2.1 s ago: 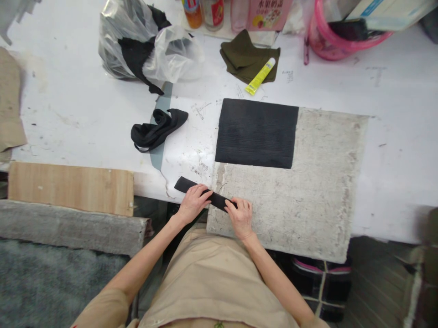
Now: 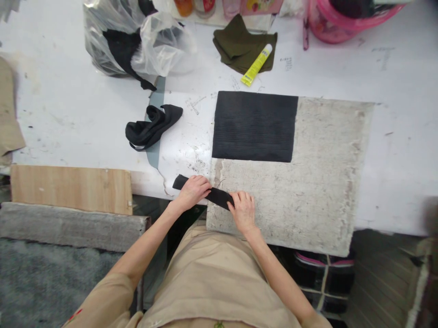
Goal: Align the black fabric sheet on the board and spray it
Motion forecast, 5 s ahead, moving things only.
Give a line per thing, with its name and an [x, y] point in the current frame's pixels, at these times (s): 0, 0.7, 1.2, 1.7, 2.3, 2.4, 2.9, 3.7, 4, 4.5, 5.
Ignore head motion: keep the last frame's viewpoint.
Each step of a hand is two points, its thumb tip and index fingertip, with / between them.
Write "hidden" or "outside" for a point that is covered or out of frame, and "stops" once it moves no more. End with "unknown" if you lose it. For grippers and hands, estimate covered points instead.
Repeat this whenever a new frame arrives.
black fabric strip: hidden hidden [227, 194] [248, 159] [251, 157] stops
left hand: [210, 190]/[210, 189] [217, 193]/[216, 195] [218, 191]/[214, 189] [215, 156]/[207, 161] [218, 154]/[211, 158] [218, 153]/[211, 158] [218, 152]/[211, 156] [217, 152]/[211, 155] [216, 152]/[211, 155] [212, 162]/[209, 162] [216, 197]/[217, 190]
right hand: [231, 201]/[231, 195] [232, 201]/[233, 197] [240, 195]/[242, 196] [286, 161]/[286, 171] [291, 155]/[289, 166] [291, 155]/[289, 166] [289, 155]/[289, 165] [291, 157]/[290, 163] [291, 157]/[294, 158] [236, 199]/[236, 195] [233, 203]/[232, 201]

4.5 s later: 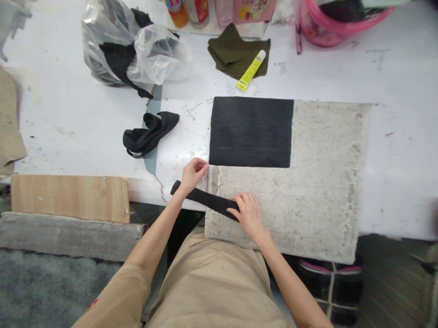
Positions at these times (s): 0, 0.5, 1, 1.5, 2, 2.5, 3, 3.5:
black fabric strip: hidden hidden hidden [228, 195] [245, 170] [247, 164] stops
left hand: [209, 167]/[206, 167] [214, 203]/[215, 196] [217, 203]/[213, 203] [211, 195]/[208, 197] [214, 166]/[207, 169] [215, 160]/[208, 164] stops
right hand: [234, 204]/[234, 200] [231, 209]/[231, 207] [230, 207]/[232, 208] [246, 194]/[249, 200] [282, 168]/[285, 178] [287, 159]/[286, 169] stops

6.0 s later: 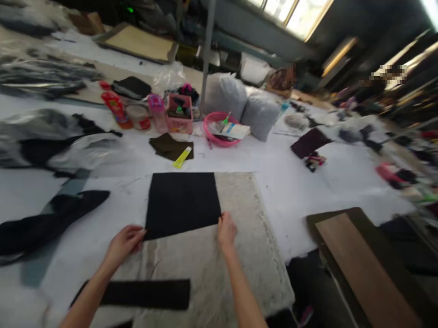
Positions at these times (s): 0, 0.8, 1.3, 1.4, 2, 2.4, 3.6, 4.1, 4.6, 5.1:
black fabric strip: hidden hidden hidden hidden [166, 267] [181, 234] [186, 229] stops
left hand: [150, 232]/[143, 233] [136, 301]/[137, 286] [136, 298]/[129, 304] [136, 297]/[129, 303] [142, 280]/[134, 283] [145, 240]/[138, 247] [147, 234]/[139, 243] [149, 233]/[140, 241] [146, 234]/[139, 237] [140, 271]/[135, 270]
right hand: [222, 220]/[220, 218] [174, 295]/[176, 289] [170, 296]/[172, 285] [168, 296]/[170, 287] [189, 254]/[193, 259] [211, 224]/[218, 234] [218, 218]/[221, 227] [218, 219]/[220, 226] [219, 217]/[223, 219] [165, 294]/[167, 287]

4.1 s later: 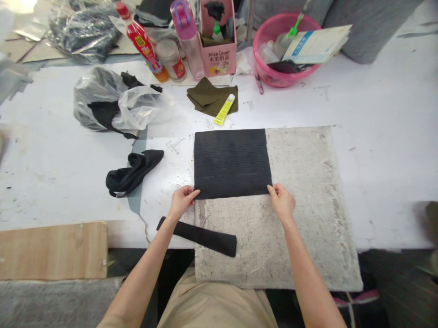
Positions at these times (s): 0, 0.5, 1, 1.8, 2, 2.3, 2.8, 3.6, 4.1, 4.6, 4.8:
black fabric strip: hidden hidden hidden [212, 231] [220, 214] [230, 197] [232, 194] stops
left hand: [200, 190]/[194, 195] [198, 190]/[193, 192] [197, 218]/[193, 216] [194, 227]/[193, 228] [191, 214]/[190, 217] [198, 198]/[196, 200] [200, 193]/[196, 197] [200, 192]/[193, 196] [199, 191]/[193, 195] [191, 201]/[189, 201] [196, 234]/[193, 225]
right hand: [269, 186]/[271, 194] [270, 185]/[275, 187] [217, 239]/[219, 235] [232, 230]/[236, 235] [249, 212]/[251, 215] [263, 192]/[265, 196] [269, 185]/[270, 195] [270, 184]/[271, 194] [269, 185]/[271, 194] [257, 198]/[258, 197] [224, 240]/[226, 236]

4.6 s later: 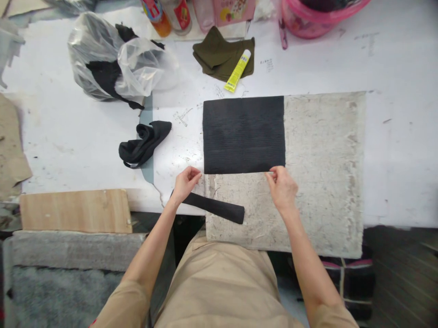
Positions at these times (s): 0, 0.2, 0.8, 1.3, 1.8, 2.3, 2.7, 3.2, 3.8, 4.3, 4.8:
black fabric strip: hidden hidden hidden [212, 207] [238, 174] [245, 169] stops
left hand: [201, 174]/[199, 174] [206, 203]/[204, 196] [204, 204]/[203, 205] [204, 206]/[203, 207] [205, 176]/[202, 179] [210, 169]/[204, 174] [211, 170]/[204, 173] [210, 169]/[204, 171] [208, 168]/[202, 168] [204, 204]/[202, 201] [200, 202]/[202, 202]
right hand: [268, 172]/[269, 172] [233, 210]/[235, 206] [229, 212]/[230, 206] [220, 214]/[223, 213] [271, 173]/[272, 179] [282, 165]/[284, 176] [280, 163]/[282, 173] [280, 164]/[282, 173] [281, 164]/[288, 166] [233, 201]/[234, 200] [224, 208]/[224, 206]

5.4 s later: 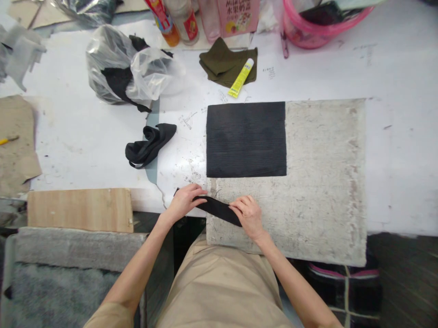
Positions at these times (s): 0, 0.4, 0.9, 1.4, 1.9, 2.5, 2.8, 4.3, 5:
black fabric strip: [216, 207] [229, 202] [243, 183] [245, 175] stops
left hand: [207, 200]/[208, 195] [224, 203]/[222, 204] [212, 185]/[209, 188] [213, 175]/[208, 178] [210, 173]/[206, 178] [210, 172]/[205, 176] [210, 171]/[205, 176] [211, 171]/[206, 176] [208, 185]/[206, 183]
right hand: [231, 206]/[229, 207] [242, 197]/[245, 202] [275, 183]/[276, 186] [283, 171]/[285, 182] [282, 168]/[284, 180] [283, 168]/[285, 180] [284, 169]/[285, 179] [284, 168]/[283, 178] [285, 170]/[289, 171]

